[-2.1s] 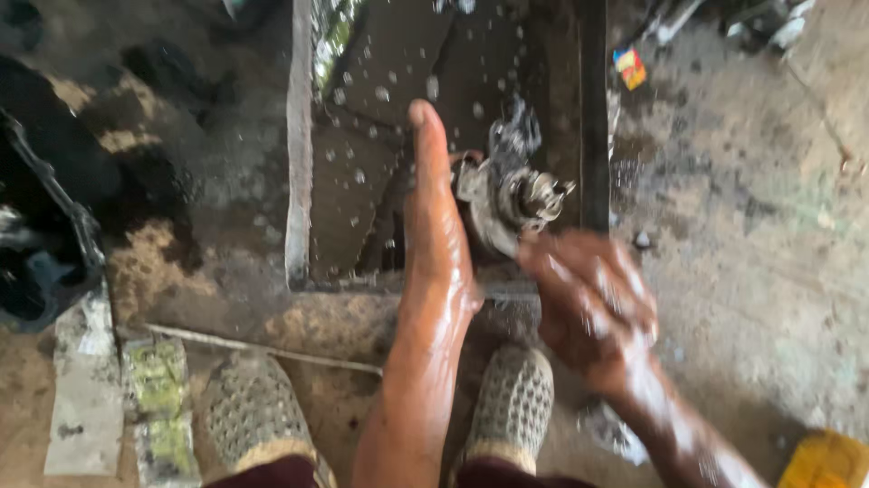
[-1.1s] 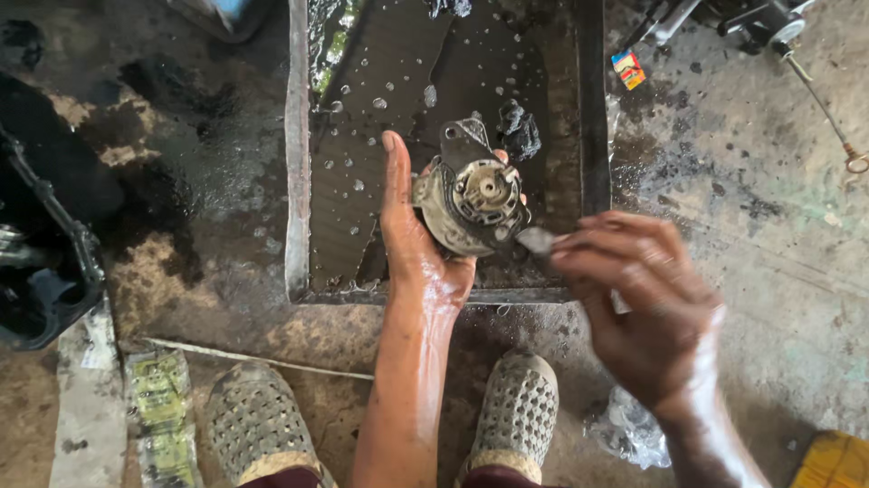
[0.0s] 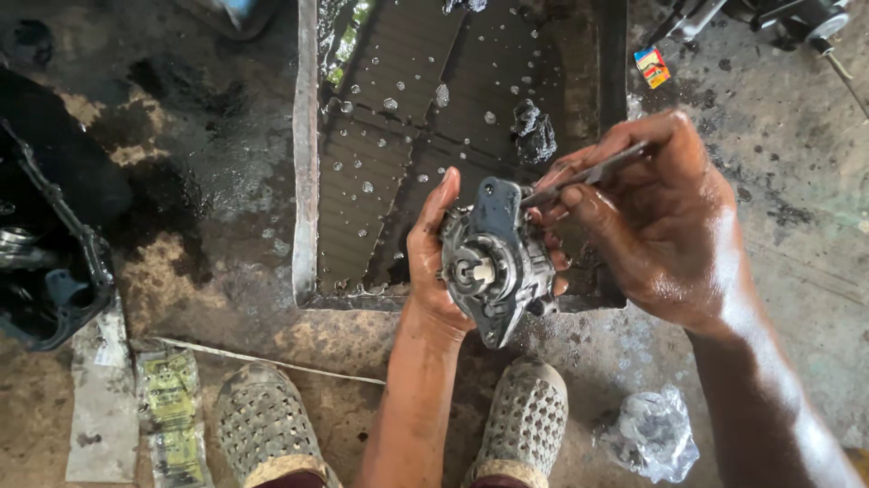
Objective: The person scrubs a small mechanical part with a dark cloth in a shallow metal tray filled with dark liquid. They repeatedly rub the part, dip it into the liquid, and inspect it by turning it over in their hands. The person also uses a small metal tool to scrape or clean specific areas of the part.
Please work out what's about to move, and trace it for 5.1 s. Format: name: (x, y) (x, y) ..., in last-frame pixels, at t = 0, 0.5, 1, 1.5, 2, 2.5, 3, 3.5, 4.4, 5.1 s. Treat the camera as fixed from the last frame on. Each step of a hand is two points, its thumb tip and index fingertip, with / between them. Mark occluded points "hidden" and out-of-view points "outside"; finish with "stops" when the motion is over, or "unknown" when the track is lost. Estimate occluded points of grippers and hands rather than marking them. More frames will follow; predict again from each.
round metal pump part with flange: (492, 263) (502, 263) (502, 257) (506, 263) (521, 253) (519, 249) (487, 212) (483, 192) (483, 203) (498, 203)
flat metal scraper blade: (587, 175) (596, 209) (611, 230) (623, 215) (602, 151) (597, 160) (601, 203) (612, 217) (582, 207) (616, 205)
left hand: (440, 171)/(537, 207) (449, 161)/(541, 206) (447, 160)/(534, 195) (446, 167)/(545, 204) (464, 153)/(523, 180) (462, 153)/(528, 188) (410, 150)/(496, 159) (406, 160)/(453, 145) (432, 188)/(461, 171) (447, 192)/(483, 174)
right hand: (575, 191)/(598, 152) (593, 227)/(605, 195) (599, 247)/(626, 218) (619, 226)/(643, 194) (597, 157)/(603, 100) (597, 178)/(599, 138) (583, 226)/(606, 195) (599, 221)/(633, 210) (566, 205)/(587, 195) (601, 207)/(632, 205)

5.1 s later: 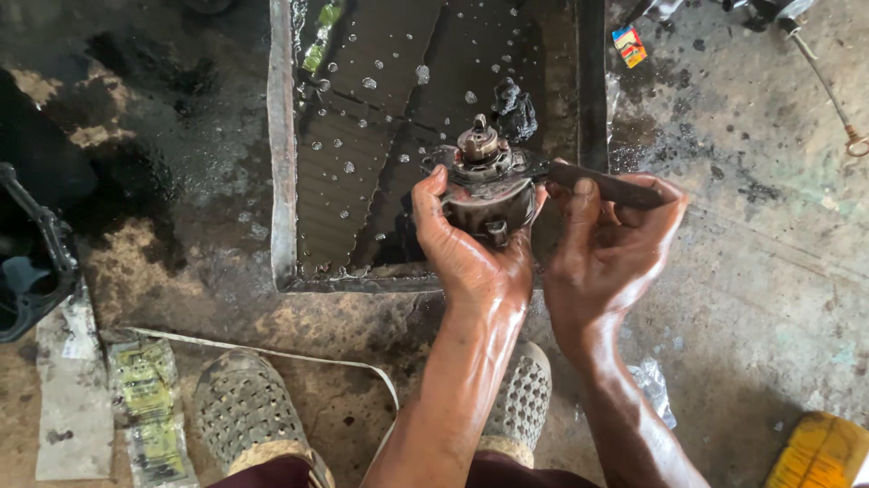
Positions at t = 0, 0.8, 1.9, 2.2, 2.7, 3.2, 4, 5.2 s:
round metal pump part with flange: (483, 184) (478, 177) (489, 174) (490, 171) (482, 173) (496, 176) (501, 182) (387, 177)
flat metal scraper blade: (603, 184) (563, 184) (580, 197) (589, 201) (553, 214) (557, 213) hidden hidden
dark wet cloth: (513, 108) (513, 108) (513, 108) (513, 108) (513, 108) (513, 108) (513, 108) (447, 130)
left hand: (430, 173)/(467, 155) (429, 171)/(425, 169) (411, 158)/(442, 143) (414, 155)/(443, 151) (411, 163)/(436, 168) (417, 175)/(450, 163) (425, 168)/(458, 165) (327, 153)/(338, 163)
right hand: (588, 186)/(618, 184) (552, 195)/(571, 178) (570, 199)/(593, 190) (575, 201)/(599, 201) (531, 212)/(560, 204) (549, 211)/(576, 205) (522, 222)/(541, 228) (456, 130)/(443, 99)

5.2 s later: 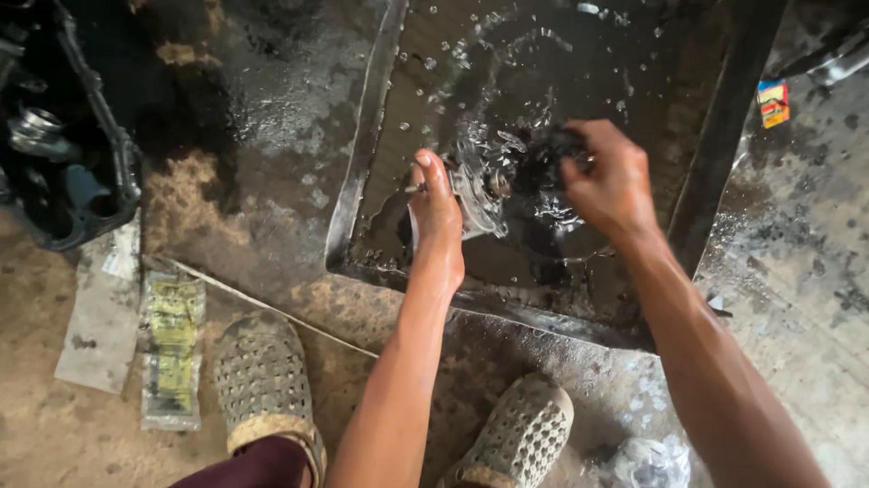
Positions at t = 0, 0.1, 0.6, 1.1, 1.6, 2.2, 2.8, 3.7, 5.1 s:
round metal pump part with flange: (474, 192) (478, 192) (466, 187) (508, 206) (506, 195) (496, 202) (521, 218) (482, 207) (488, 184)
flat metal scraper blade: hidden hidden hidden hidden (585, 196) (532, 216) hidden hidden hidden
dark wet cloth: (550, 160) (542, 165) (541, 160) (540, 157) (568, 198) (527, 174) (552, 173) (558, 103) (558, 195)
left hand: (425, 158)/(424, 160) (426, 151)/(425, 152) (485, 160)/(479, 169) (459, 171)/(491, 169) (476, 164)/(506, 165) (469, 172)/(498, 186) (494, 184)/(529, 196) (452, 184)/(482, 181) (453, 185)/(471, 166)
right hand: (563, 165)/(561, 130) (553, 176)/(554, 138) (505, 158)/(509, 136) (563, 114)/(568, 110) (574, 209)/(567, 175) (540, 216)/(548, 176) (566, 173)/(546, 164) (538, 104)/(564, 79) (571, 199)/(567, 162)

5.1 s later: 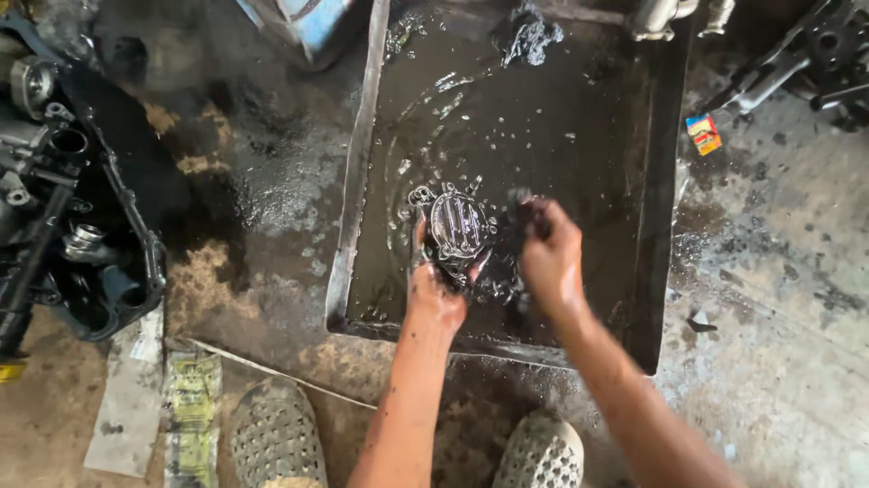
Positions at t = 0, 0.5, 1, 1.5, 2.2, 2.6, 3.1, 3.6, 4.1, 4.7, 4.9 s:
round metal pump part with flange: (455, 228) (483, 240) (492, 230) (541, 243) (468, 223) (455, 212) (462, 234) (459, 218) (502, 184) (535, 152) (557, 141)
dark wet cloth: (516, 228) (536, 186) (591, 177) (599, 167) (546, 162) (516, 185) (480, 188) (484, 204) (553, 174) (618, 148) (632, 125)
left hand: (424, 232)/(438, 214) (437, 227)/(467, 212) (482, 248)/(485, 208) (550, 273)/(514, 208) (432, 201)/(461, 202) (391, 189)/(445, 181) (448, 205)/(461, 195) (454, 213)/(461, 188) (539, 231)/(526, 116) (560, 218)/(574, 64) (577, 224)/(596, 53)
right hand: (529, 230)/(518, 199) (517, 237)/(522, 179) (646, 194)/(595, 153) (613, 182)/(622, 155) (540, 191)/(552, 159) (520, 203)/(507, 163) (486, 203)/(483, 183) (487, 214)/(477, 186) (538, 182)/(526, 155) (623, 184)/(593, 127) (651, 162)/(647, 107)

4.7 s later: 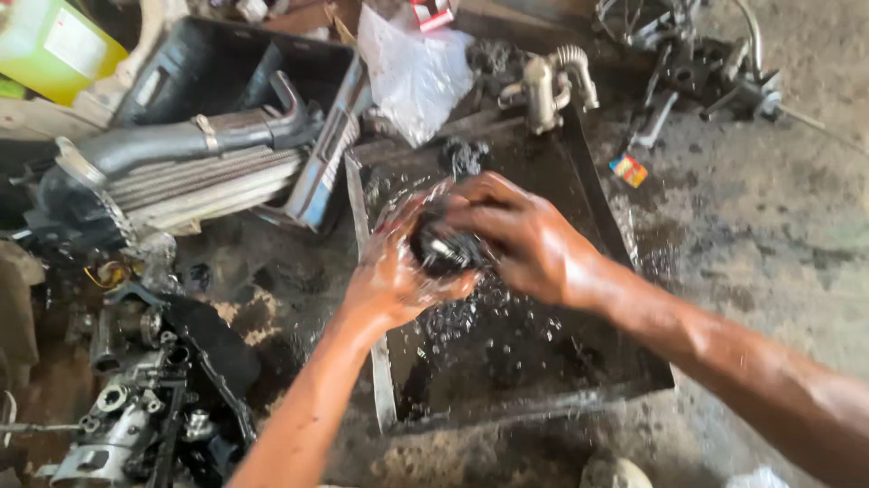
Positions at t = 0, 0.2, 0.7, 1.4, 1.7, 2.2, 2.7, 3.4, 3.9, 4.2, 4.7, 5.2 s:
round metal pump part with flange: (443, 244) (439, 235) (423, 230) (423, 238) (408, 233) (402, 246) (410, 238) (429, 252) (442, 248) (430, 270) (431, 263) (420, 250)
flat metal scraper blade: hidden hidden hidden (499, 238) (481, 236) (447, 232) hidden hidden hidden (459, 230) (436, 227) (447, 241)
dark wet cloth: (472, 228) (475, 213) (533, 243) (476, 229) (451, 238) (439, 223) (447, 215) (443, 175) (436, 200) (432, 216) (415, 222) (431, 242)
left hand: (476, 280)/(446, 188) (467, 280)/(448, 182) (449, 287)/(424, 178) (475, 273)/(409, 186) (453, 259)/(395, 193) (420, 235)/(405, 200) (428, 232)/(414, 204) (468, 275)/(426, 213) (481, 293)/(394, 213) (393, 234)/(404, 229) (414, 246)/(423, 234) (402, 233)/(400, 231)
right hand: (493, 246)/(445, 223) (505, 228)/(471, 203) (536, 239)/(535, 222) (483, 242)/(476, 212) (447, 245)/(442, 232) (435, 225)/(435, 206) (433, 215)/(439, 202) (446, 169)/(433, 186) (483, 206)/(475, 191) (436, 223)/(426, 217) (413, 228)/(410, 225) (430, 246)/(423, 233)

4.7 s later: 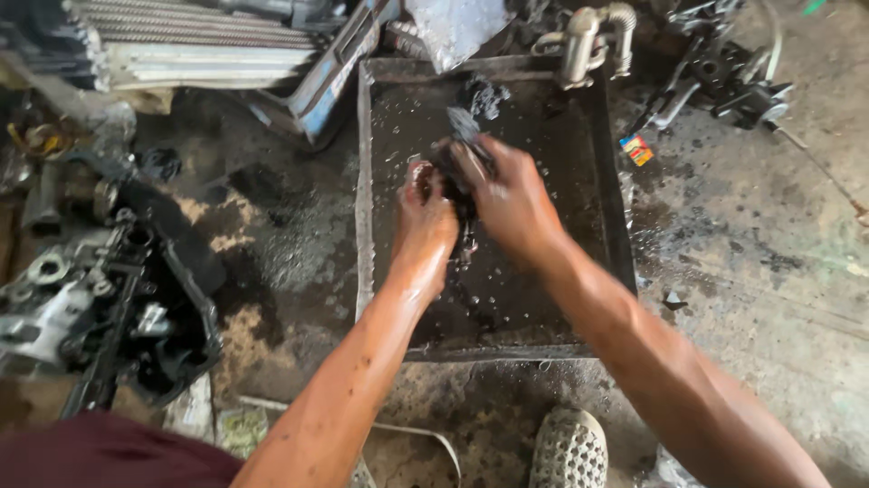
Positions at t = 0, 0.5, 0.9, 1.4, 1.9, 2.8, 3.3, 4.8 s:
round metal pump part with flange: (455, 198) (449, 181) (482, 192) (495, 218) (470, 205) (438, 200) (466, 199) (506, 224)
flat metal scraper blade: (479, 155) (487, 172) hidden hidden hidden hidden hidden hidden
dark wet cloth: (458, 146) (469, 172) (493, 147) (517, 173) (525, 204) (449, 176) (524, 196) (518, 180)
left hand: (441, 177)/(450, 166) (434, 159)/(429, 158) (468, 171)/(444, 124) (492, 191)/(481, 187) (429, 185)/(478, 185) (416, 190)/(444, 179) (443, 194)/(468, 192) (482, 188)/(504, 201)
right hand: (456, 151)/(449, 149) (470, 175)/(460, 161) (490, 153)/(475, 163) (507, 173)/(506, 173) (515, 248)/(509, 214) (473, 239)/(449, 193) (541, 225)/(513, 200) (518, 194)/(508, 162)

